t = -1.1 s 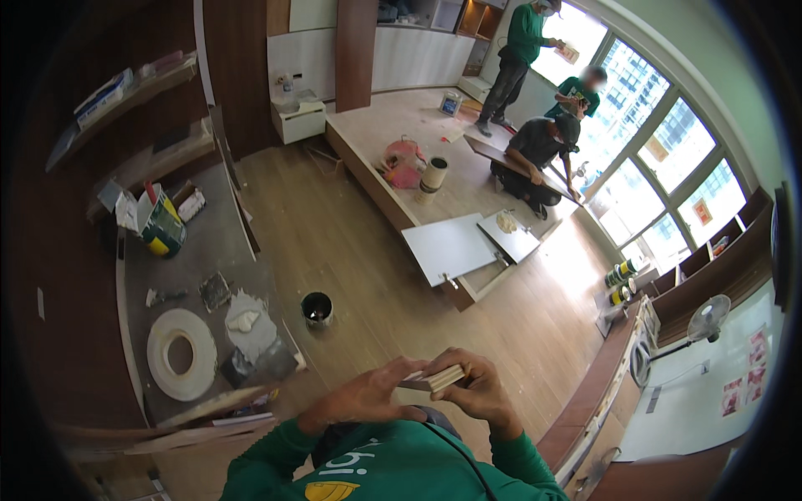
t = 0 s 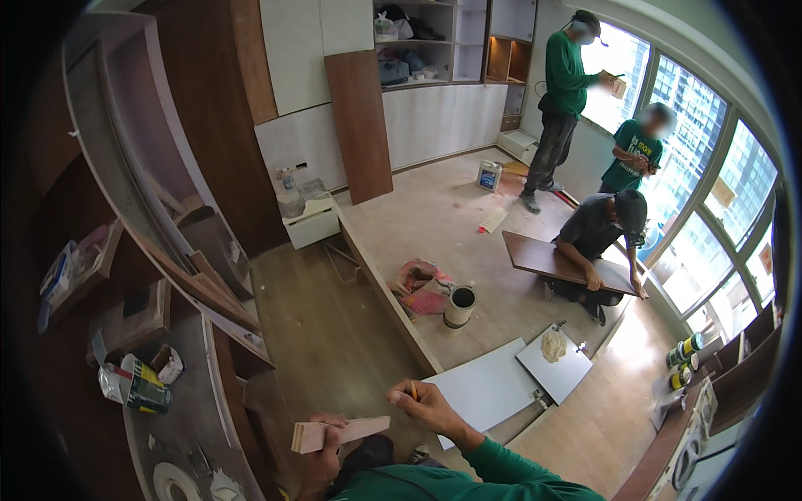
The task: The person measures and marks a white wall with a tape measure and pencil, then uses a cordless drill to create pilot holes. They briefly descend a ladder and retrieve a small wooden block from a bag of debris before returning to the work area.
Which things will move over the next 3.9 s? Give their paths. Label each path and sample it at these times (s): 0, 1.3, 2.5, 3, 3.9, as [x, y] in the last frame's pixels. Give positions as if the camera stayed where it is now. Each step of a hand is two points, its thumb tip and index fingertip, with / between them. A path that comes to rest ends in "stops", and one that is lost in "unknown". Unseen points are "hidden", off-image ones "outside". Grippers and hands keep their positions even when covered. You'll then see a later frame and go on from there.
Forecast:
plywood strips: [338, 432] [338, 201] [371, 190] [389, 222] [358, 215]
yellow pencil: [414, 391] hidden [376, 248] [376, 248] hidden
clear plastic water bottle: [287, 180] [287, 180] [290, 185] [289, 176] [343, 141]
left hand: [336, 426]/[338, 425] [321, 230]/[314, 215] [295, 190]/[284, 186] [292, 178]/[283, 175] [350, 148]/[348, 137]
right hand: [391, 394]/[388, 399] [329, 205]/[338, 194] [374, 190]/[383, 190] [380, 239]/[392, 242] [357, 213]/[363, 230]

